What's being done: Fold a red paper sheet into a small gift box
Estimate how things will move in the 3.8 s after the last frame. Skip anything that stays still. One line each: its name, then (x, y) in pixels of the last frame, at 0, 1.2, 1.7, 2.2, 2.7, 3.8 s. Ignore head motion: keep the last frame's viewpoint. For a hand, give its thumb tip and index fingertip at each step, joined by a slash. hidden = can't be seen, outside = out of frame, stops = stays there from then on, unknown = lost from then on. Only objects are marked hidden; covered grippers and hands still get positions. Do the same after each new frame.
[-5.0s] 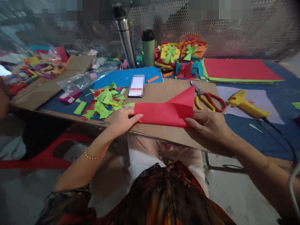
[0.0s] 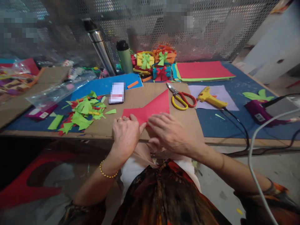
left hand: (145, 121)/(131, 121) (134, 130)/(128, 122) (137, 136)/(124, 119) (152, 141)/(142, 125) (136, 136)/(127, 123) (151, 139)/(146, 124)
right hand: (151, 136)/(149, 128) (148, 146)/(147, 129) (148, 144)/(147, 129) (149, 144)/(148, 129) (150, 142)/(147, 129) (169, 143)/(170, 133)

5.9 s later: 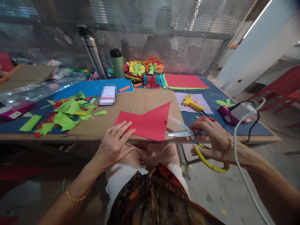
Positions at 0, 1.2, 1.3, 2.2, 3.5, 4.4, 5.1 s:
red paper sheet: (148, 124) (148, 124) (148, 124) (156, 123) (156, 123) (157, 124) (150, 124)
scissors with red and yellow handles: (198, 137) (197, 133) (197, 135) (185, 150) (178, 148) stops
left hand: (134, 143)/(136, 130) (132, 142)/(137, 129) (132, 141)/(137, 129) (145, 132)/(150, 122) (140, 125)/(158, 122) (141, 127)/(158, 122) (141, 122)/(136, 116)
right hand: (191, 144)/(190, 130) (193, 139)/(185, 128) (194, 142)/(184, 131) (184, 153)/(177, 143) (175, 151)/(173, 141) (171, 155)/(169, 143) (172, 150)/(169, 143)

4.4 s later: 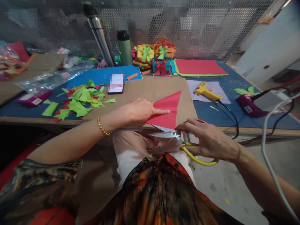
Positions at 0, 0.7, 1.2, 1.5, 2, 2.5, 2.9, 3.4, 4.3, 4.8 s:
red paper sheet: (165, 112) (159, 113) (166, 114) (169, 113) (170, 114) (170, 114) (170, 113) (170, 111) (170, 108) (171, 106)
scissors with red and yellow handles: (185, 139) (185, 138) (193, 137) (198, 136) (191, 134) (193, 136) (187, 134) (183, 134) (172, 133) (169, 133)
left hand: (150, 115)/(167, 111) (150, 110)/(144, 105) (156, 115)/(149, 111) (161, 114)/(156, 105) (163, 114)/(168, 107) (165, 117)/(169, 106) (166, 117)/(170, 107) (166, 117)/(170, 107) (168, 117)/(171, 107) (166, 115)/(171, 107)
right hand: (180, 143)/(178, 132) (182, 139)/(179, 132) (194, 135)/(186, 128) (201, 134)/(190, 126) (191, 133)/(182, 124) (193, 137)/(184, 129) (186, 135)/(178, 128) (182, 136)/(174, 127) (169, 135)/(162, 128) (166, 136)/(158, 128)

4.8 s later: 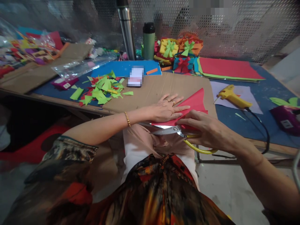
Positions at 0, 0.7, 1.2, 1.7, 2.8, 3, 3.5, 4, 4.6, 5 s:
red paper sheet: (188, 107) (187, 115) (192, 114) (192, 114) (189, 107) (172, 92) (169, 89) (170, 90) (167, 108) (172, 101)
red paper offcut strip: hidden hidden (171, 97) hidden (87, 81) stops
scissors with red and yellow handles: (185, 134) (260, 116) (244, 117) (233, 117) (246, 115) (246, 116) (263, 120) (298, 119) stops
left hand: (182, 115)/(189, 108) (179, 115)/(177, 103) (164, 93)/(161, 94) unknown
right hand: (181, 136)/(174, 127) (233, 118)/(234, 110) unknown

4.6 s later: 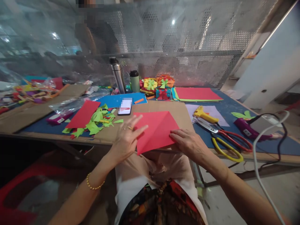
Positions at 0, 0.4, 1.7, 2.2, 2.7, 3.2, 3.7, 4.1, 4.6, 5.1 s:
red paper sheet: (156, 131) (159, 124) (158, 123) (162, 125) (160, 125) (158, 127) (156, 127) stops
scissors with red and yellow handles: (221, 137) (221, 137) (218, 138) (180, 97) (182, 101) stops
left hand: (135, 135)/(147, 126) (145, 133)/(146, 136) (144, 117)/(144, 121) (145, 120)/(145, 124) (144, 118)/(143, 124) (145, 116)/(142, 119) (143, 116)/(142, 117) (141, 115)/(142, 115) stops
right hand: (173, 140)/(170, 138) (178, 135)/(173, 133) (217, 138)/(215, 132) (181, 98)/(184, 98) (173, 120)/(174, 115) (173, 119)/(173, 113) (172, 116)/(174, 111) (173, 119)/(174, 111) (170, 117)/(173, 113) (171, 119)/(172, 113)

